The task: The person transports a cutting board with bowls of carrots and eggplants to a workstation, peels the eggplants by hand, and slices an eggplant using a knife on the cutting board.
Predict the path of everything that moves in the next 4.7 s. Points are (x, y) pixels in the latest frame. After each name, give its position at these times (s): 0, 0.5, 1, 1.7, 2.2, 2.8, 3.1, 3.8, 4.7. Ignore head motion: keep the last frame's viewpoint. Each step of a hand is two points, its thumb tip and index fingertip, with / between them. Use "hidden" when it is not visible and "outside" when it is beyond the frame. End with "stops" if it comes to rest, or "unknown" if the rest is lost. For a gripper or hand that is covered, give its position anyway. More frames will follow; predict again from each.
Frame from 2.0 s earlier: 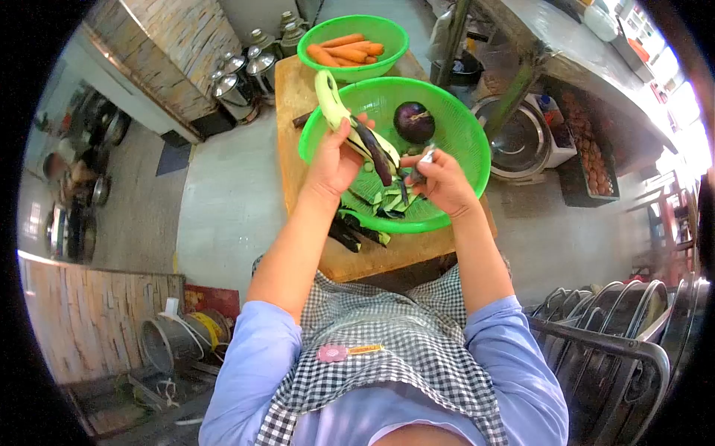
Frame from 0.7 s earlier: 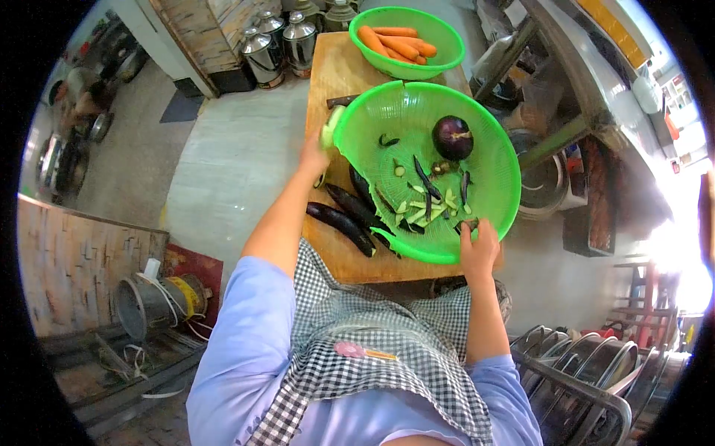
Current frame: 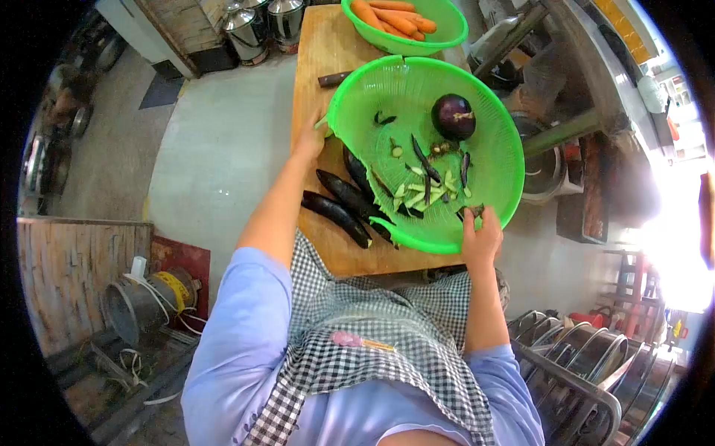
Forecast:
large green plastic colander: (426, 154) (431, 160) (443, 169) (440, 156) (437, 148) stops
small metal peeler: (470, 212) (475, 208) (401, 265) (445, 256) (476, 230) (464, 158) (501, 139) (481, 129) (479, 125)
long straight purple eggplant: (349, 198) (365, 212) (362, 207) (315, 202) (371, 206) (418, 182) (415, 169) (426, 180) (420, 184)
left hand: (324, 122)/(320, 110) (354, 209)/(363, 196) (350, 213)/(365, 196) (304, 210)/(322, 194) (360, 203)/(396, 200) (420, 155)/(445, 181) (424, 139)/(437, 158) (441, 149)/(450, 171) (431, 151)/(441, 171)
right hand: (468, 213)/(477, 214) (471, 209)/(482, 211) (397, 279)/(403, 265) (442, 269)/(450, 258) (453, 237)/(461, 228) (444, 165)/(448, 170) (490, 128)/(486, 136) (467, 131)/(466, 138) (467, 124)/(466, 133)

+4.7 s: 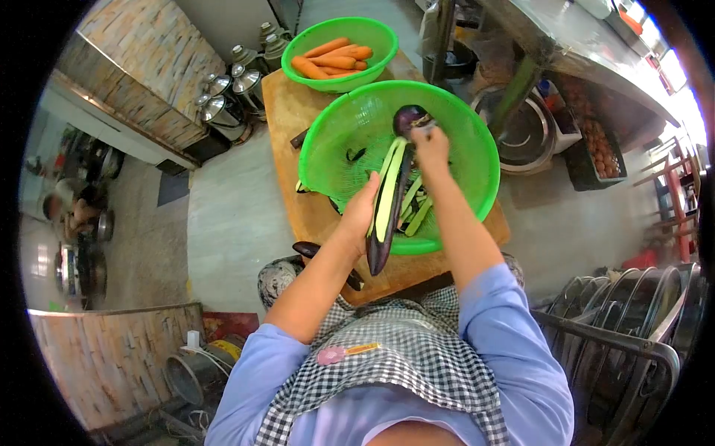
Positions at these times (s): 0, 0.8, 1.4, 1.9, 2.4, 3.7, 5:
small metal peeler: (426, 127) (427, 128) (398, 176) (445, 136) (409, 205) (452, 154) (444, 199)
long straight purple eggplant: (387, 204) (389, 203) (381, 192) (365, 187) (344, 166) (397, 239) (299, 212)
left hand: (375, 174)/(396, 187) (374, 171)/(398, 188) (367, 162)/(387, 171) (353, 157)/(377, 162) (312, 156)/(341, 147) (409, 228)/(412, 203) (308, 207)/(287, 181)
right hand: (414, 131)/(418, 139) (417, 129)/(419, 136) (384, 187)/(389, 185) (436, 135)/(435, 137) (417, 194)/(409, 193) (444, 152)/(440, 152) (440, 200)/(451, 197)

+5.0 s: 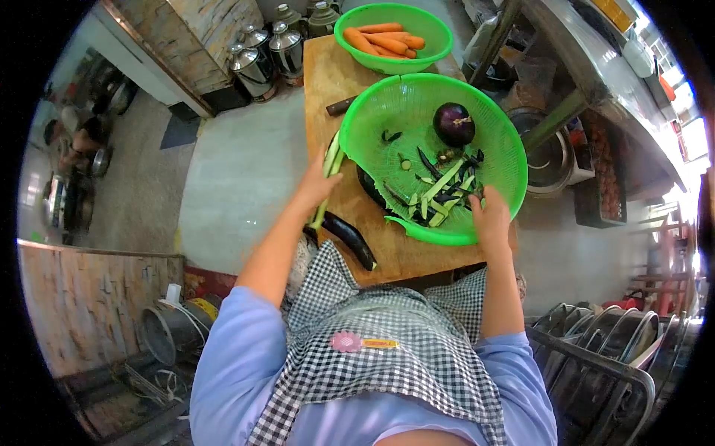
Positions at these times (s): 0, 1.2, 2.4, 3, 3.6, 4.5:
small metal peeler: (478, 198) (476, 198) (476, 126) (450, 183) (472, 122) (471, 157)
long straight purple eggplant: (328, 178) (355, 183) stops
shorter curved purple eggplant: (347, 236) (336, 246) (438, 186) (429, 154) (434, 181) (443, 209)
left hand: (340, 176)/(323, 144) (318, 225)/(325, 205) (429, 157)/(441, 177) (418, 132)/(436, 147) (428, 160)/(438, 185) (440, 173)/(454, 195)
right hand: (474, 198)/(484, 198) (471, 202)/(482, 204) (464, 126)/(461, 133) (436, 186)/(438, 183) (470, 121)/(465, 122) (457, 162)/(465, 167)

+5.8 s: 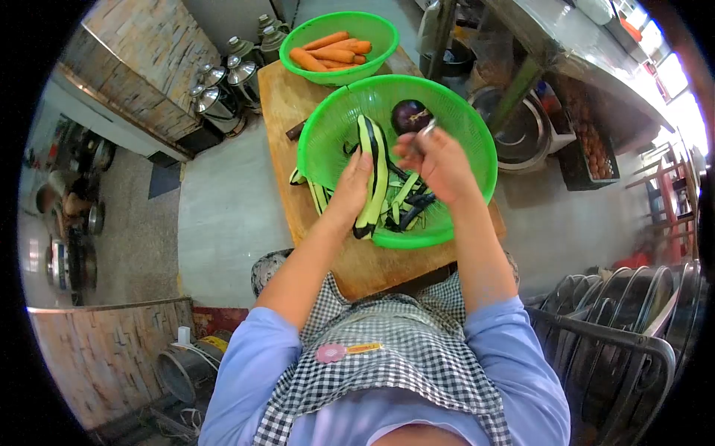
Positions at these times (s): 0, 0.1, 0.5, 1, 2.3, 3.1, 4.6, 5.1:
small metal peeler: (423, 135) (434, 151) (405, 206) (412, 151) (413, 140) (434, 204) (407, 217) (393, 217)
shorter curved purple eggplant: (372, 177) (377, 173) (383, 194) (387, 197) (382, 201) (343, 263) (348, 266) (348, 266)
long purple eggplant with stem cap: hidden hidden hidden hidden hidden (346, 212) (331, 217) (370, 182)
left hand: (364, 152)/(374, 146) (366, 147)/(388, 153) (369, 156)/(393, 176) (374, 163)/(397, 182) (370, 176)/(387, 185) (343, 259)/(346, 243) (314, 199)/(343, 210) (349, 161)/(379, 178)
right hand: (420, 131)/(415, 139) (425, 156)/(424, 156) (390, 215)/(397, 204) (398, 158)/(401, 165) (401, 144)/(406, 153) (432, 210)/(445, 207) (390, 229)/(395, 222) (379, 231)/(386, 219)

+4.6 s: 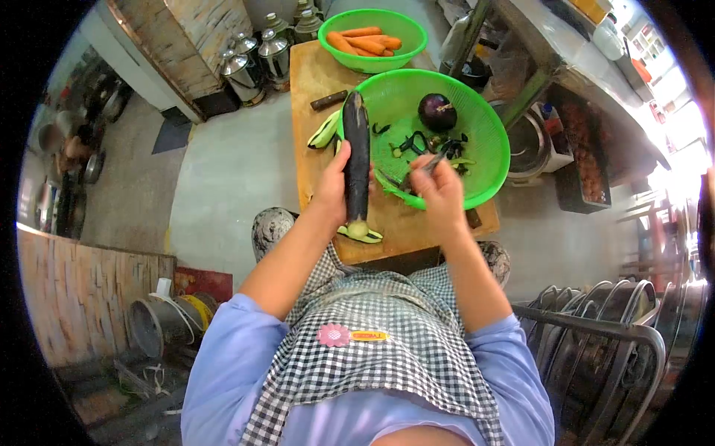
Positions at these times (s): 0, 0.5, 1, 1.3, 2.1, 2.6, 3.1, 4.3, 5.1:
small metal peeler: (429, 166) (416, 165) (454, 108) (461, 127) (449, 108) (461, 118) (438, 130) (433, 122) (416, 153)
long purple eggplant with stem cap: (356, 163) (398, 138) (416, 160) (399, 136) (423, 135) (403, 132) (419, 143) (410, 150) (400, 141)
left hand: (345, 143)/(368, 159) (383, 116)/(406, 136) (411, 134)/(421, 154) (394, 111)/(410, 129) (421, 108)/(434, 123) (397, 103)/(415, 120) (413, 114)/(429, 129) (405, 124)/(418, 138) (393, 116)/(410, 134)
right hand: (412, 174)/(418, 170) (402, 175)/(409, 166) (451, 108)/(451, 115) (451, 127)/(454, 135) (435, 112)/(438, 120) (449, 119)/(453, 122) (427, 133)/(432, 136) (421, 127)/(424, 131) (402, 160)/(406, 152)

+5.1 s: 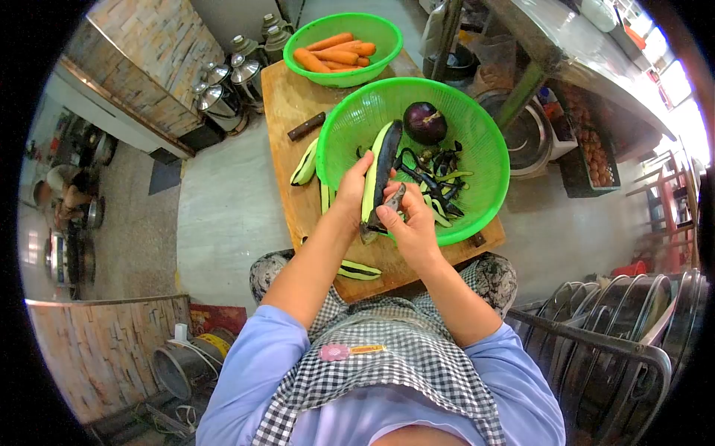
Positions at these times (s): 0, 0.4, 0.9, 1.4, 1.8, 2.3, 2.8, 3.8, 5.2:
small metal peeler: (394, 200) (399, 185) (453, 134) (475, 182) hidden hidden hidden hidden hidden
long purple eggplant with stem cap: (379, 180) (383, 186) (385, 196) (359, 169) (329, 243) (373, 236) (373, 236) (373, 236) hidden
round dark purple eggplant: (425, 123) (425, 123) (425, 123) (425, 123) (425, 123) (425, 123) (425, 123) (382, 148) (378, 271)
wooden-handled steel cleaver: (477, 239) (477, 239) (477, 239) (477, 239) (477, 239) (477, 239) (477, 239) hidden (501, 235)
left hand: (367, 151)/(389, 168) (372, 160)/(397, 167) (374, 167)/(395, 183) (370, 162)/(357, 147) (330, 230)/(325, 222) (322, 194)/(310, 177) (425, 128)/(398, 114) (346, 132)/(382, 126) (316, 296)/(377, 240)
right hand: (379, 212)/(384, 200) (384, 197)/(390, 188) (444, 137)/(447, 142) (467, 180)/(459, 172) outside outside (596, 348)/(603, 339) (462, 241)/(467, 223) (487, 298)/(482, 292)

